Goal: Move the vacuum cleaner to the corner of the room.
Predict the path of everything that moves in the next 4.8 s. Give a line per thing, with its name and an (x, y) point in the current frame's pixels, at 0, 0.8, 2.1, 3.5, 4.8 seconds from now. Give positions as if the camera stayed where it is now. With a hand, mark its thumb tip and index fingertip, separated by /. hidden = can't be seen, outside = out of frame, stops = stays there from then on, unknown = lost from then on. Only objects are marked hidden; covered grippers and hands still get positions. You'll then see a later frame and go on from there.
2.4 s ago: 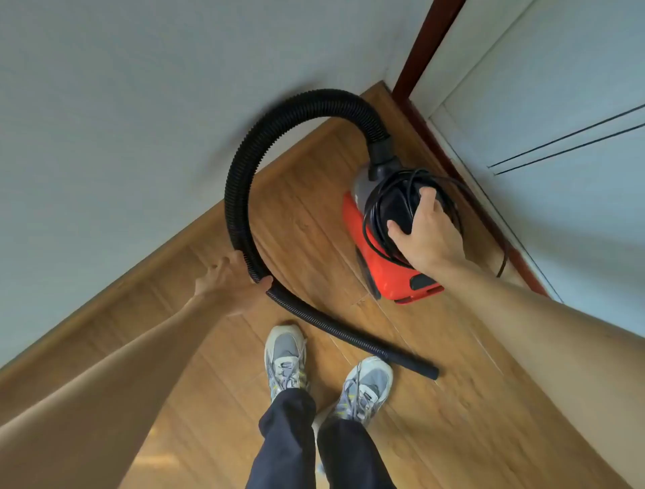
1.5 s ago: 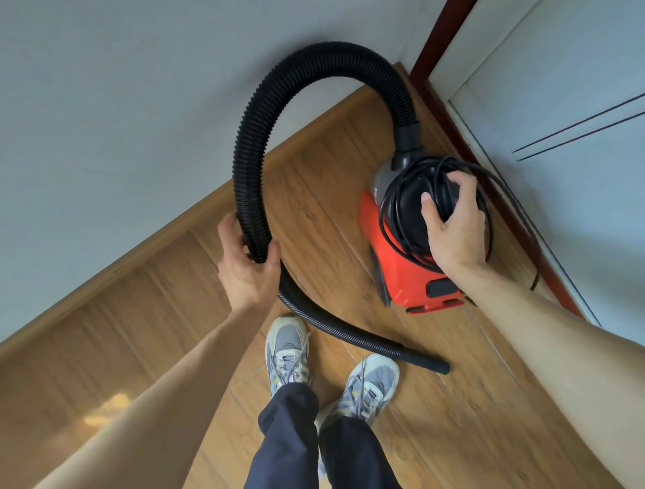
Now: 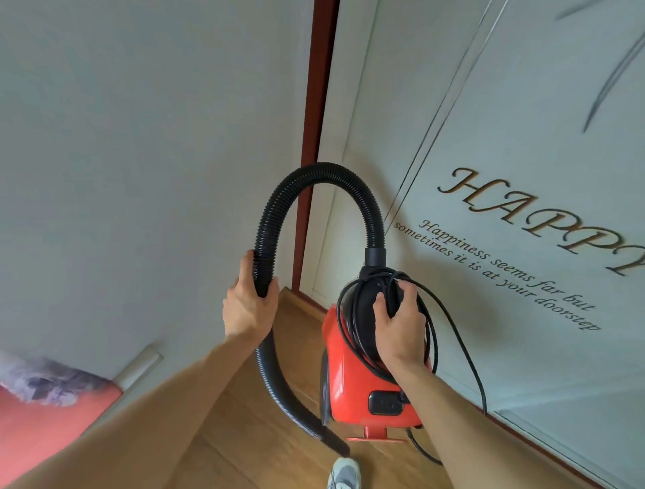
red vacuum cleaner with black hose: (373, 358) outside hidden hidden hidden
left hand: (271, 278)/(255, 252) (510, 303)/(480, 218) unknown
right hand: (382, 291)/(394, 281) outside unknown

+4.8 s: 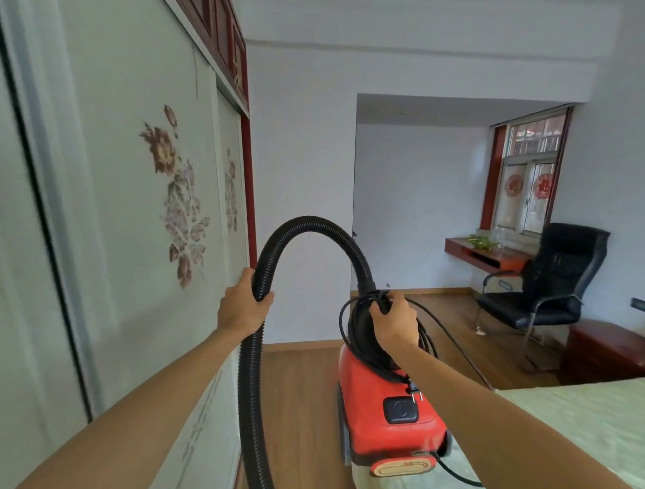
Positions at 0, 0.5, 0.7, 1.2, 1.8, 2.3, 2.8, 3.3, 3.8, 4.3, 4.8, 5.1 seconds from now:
red vacuum cleaner with black hose: (388, 391) (382, 327) (375, 315) (355, 279) (351, 263) (349, 246) (351, 240) (367, 238) (395, 233) (411, 231) (424, 232) (429, 233)
black power plug with cord: (413, 390) (401, 328) (392, 315) (370, 280) (363, 262) (359, 246) (360, 241) (376, 240) (402, 234) (418, 232) (430, 232) (436, 233)
left hand: (272, 290)/(260, 276) (299, 261)/(290, 251) (301, 257)/(292, 248) (305, 234)/(299, 226) (308, 230)/(303, 224) (311, 221)/(308, 216) (320, 218)/(318, 214) (341, 216)/(340, 212) (371, 215)/(369, 212) (388, 214)/(385, 210) (402, 216)/(399, 213) (408, 216)/(405, 213)
right hand: (376, 304)/(385, 298) (374, 272)/(379, 269) (369, 268)/(373, 266) (356, 243)/(362, 243) (351, 234)/(355, 234) (349, 222)/(352, 222) (355, 220)/(358, 219) (372, 219)/(377, 219) (399, 216)/(403, 216) (414, 215)/(418, 215) (426, 218)/(429, 218) (431, 219)/(434, 219)

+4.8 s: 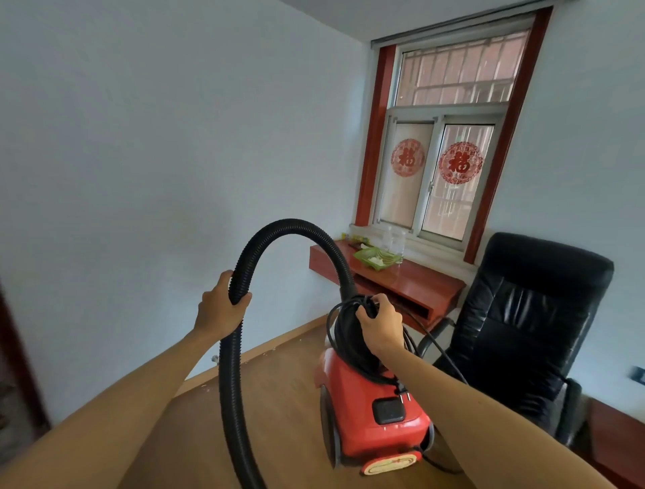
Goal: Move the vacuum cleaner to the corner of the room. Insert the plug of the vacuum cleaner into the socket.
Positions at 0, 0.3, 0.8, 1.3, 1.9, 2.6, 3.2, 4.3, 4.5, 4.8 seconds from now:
red vacuum cleaner with black hose: (373, 390) (369, 352) (367, 315) (350, 342) (326, 413) (324, 437) (318, 441) hidden hidden hidden
black power plug with cord: (401, 389) (394, 353) (375, 326) hidden hidden hidden hidden hidden hidden hidden
left hand: (252, 293)/(237, 274) (270, 277)/(257, 262) (280, 285)/(268, 277) (276, 344)/(266, 343) (269, 424)/(257, 416) (270, 447)/(260, 440) (263, 458)/(251, 449) (283, 249)/(263, 235) (297, 215)/(276, 199) (321, 202)/(301, 184)
right hand: (362, 306)/(369, 299) (360, 287)/(366, 283) (348, 281)/(349, 279) (330, 332)/(330, 331) (317, 404)/(317, 400) (316, 426)/(317, 421) (315, 433)/(316, 426) (311, 244)/(313, 230) (327, 216)/(329, 203) (351, 208)/(352, 193)

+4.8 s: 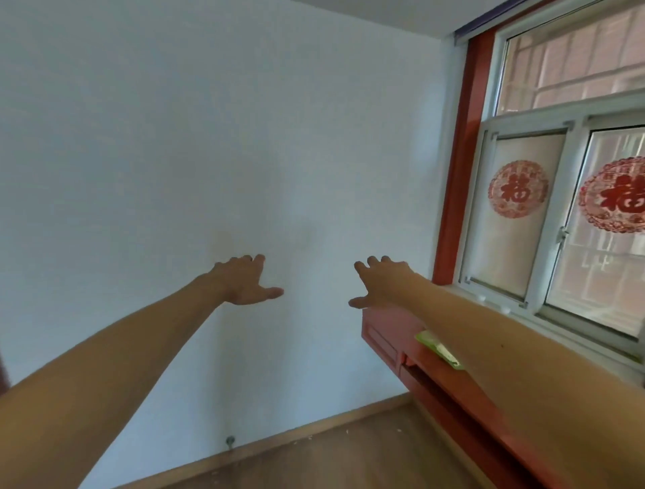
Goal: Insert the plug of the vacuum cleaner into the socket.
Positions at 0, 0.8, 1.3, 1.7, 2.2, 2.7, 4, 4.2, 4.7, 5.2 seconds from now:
left hand: (283, 288)/(261, 251) (339, 301)/(337, 274) (401, 334)/(404, 299) (443, 388)/(439, 357) outside/(418, 474) outside outside outside outside outside
right hand: (349, 300)/(361, 266) (387, 314)/(414, 283) (464, 355)/(504, 324) (506, 453)/(553, 431) outside outside outside outside outside outside

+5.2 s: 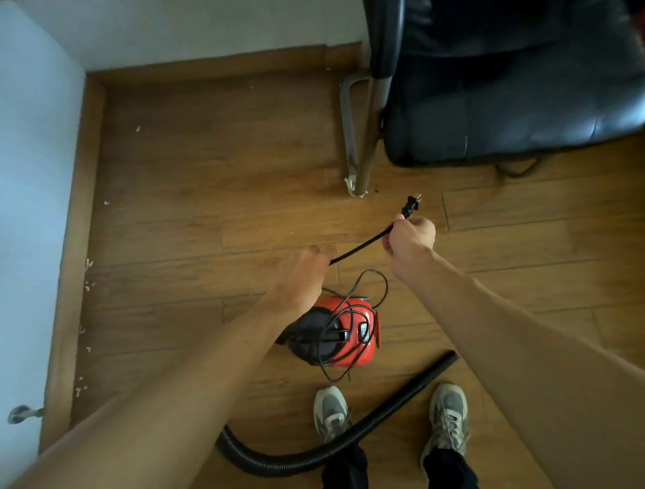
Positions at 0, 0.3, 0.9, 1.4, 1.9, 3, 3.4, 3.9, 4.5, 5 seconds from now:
black power plug with cord: (411, 206) (502, 91) hidden hidden hidden hidden hidden hidden hidden hidden
left hand: (313, 270)/(325, 260) (359, 211)/(368, 193) unknown
right hand: (401, 218)/(396, 219) (481, 119)/(480, 114) unknown

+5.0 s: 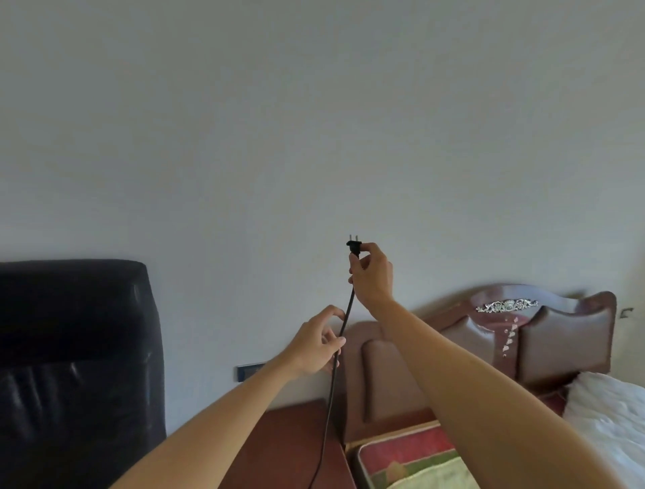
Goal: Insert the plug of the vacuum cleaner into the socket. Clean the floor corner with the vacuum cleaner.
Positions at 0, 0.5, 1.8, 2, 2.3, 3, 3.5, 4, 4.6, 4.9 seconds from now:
black power plug with cord: (354, 247) (296, 310) (262, 375) (261, 375) (261, 374) (258, 371) stops
left hand: (342, 337)/(345, 323) (291, 379)/(293, 363) (269, 431)/(268, 416) (267, 431)/(266, 417) (267, 429)/(266, 416) (264, 423)/(264, 410) (252, 405)/(244, 398) (209, 329)/(192, 317) (163, 265)/(141, 244) (108, 270)/(67, 243)
right hand: (356, 257)/(355, 250) (297, 318)/(296, 314) (262, 382)/(262, 381) (261, 382)/(261, 381) (261, 379)/(261, 379) (259, 376)/(259, 377) (250, 370)/(258, 372) (230, 316)/(238, 301) (204, 252)/(213, 234) (170, 252)/(176, 227)

